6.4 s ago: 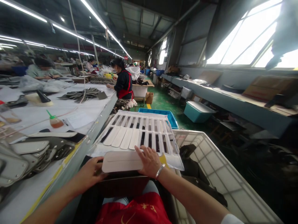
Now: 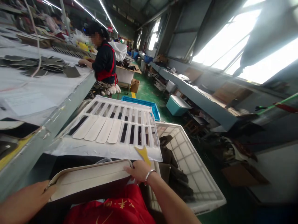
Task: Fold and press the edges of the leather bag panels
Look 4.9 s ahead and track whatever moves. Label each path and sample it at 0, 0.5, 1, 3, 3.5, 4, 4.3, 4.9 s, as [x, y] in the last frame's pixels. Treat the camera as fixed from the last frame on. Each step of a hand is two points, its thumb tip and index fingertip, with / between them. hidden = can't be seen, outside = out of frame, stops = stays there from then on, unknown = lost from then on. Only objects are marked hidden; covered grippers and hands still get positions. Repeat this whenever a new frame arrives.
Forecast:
dark leather bag with cream oval panel: [91, 182] [95, 180] [98, 178] [97, 179] [98, 177] stops

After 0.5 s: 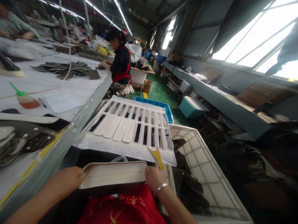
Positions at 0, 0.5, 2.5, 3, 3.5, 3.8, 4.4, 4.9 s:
dark leather bag with cream oval panel: [114, 176] [118, 175] [117, 176] [117, 174] [118, 174] stops

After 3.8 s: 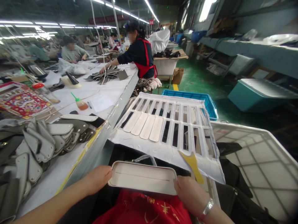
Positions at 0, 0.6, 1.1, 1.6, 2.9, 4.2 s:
dark leather bag with cream oval panel: [143, 179] [143, 179] [144, 178] [143, 179] [142, 180] [133, 179]

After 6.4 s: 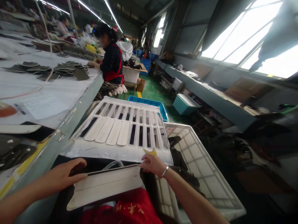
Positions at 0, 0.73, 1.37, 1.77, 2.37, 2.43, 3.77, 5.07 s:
dark leather bag with cream oval panel: [107, 186] [117, 190] [108, 190] [111, 190] [106, 190] [106, 189] [104, 185] [106, 186]
right hand: [139, 168]/[140, 163] [138, 171]/[138, 173] [132, 173]/[135, 171] [130, 172]/[126, 170] [117, 174]/[113, 174] [115, 173]/[112, 174] [96, 174]/[92, 174] [137, 186]/[135, 188]

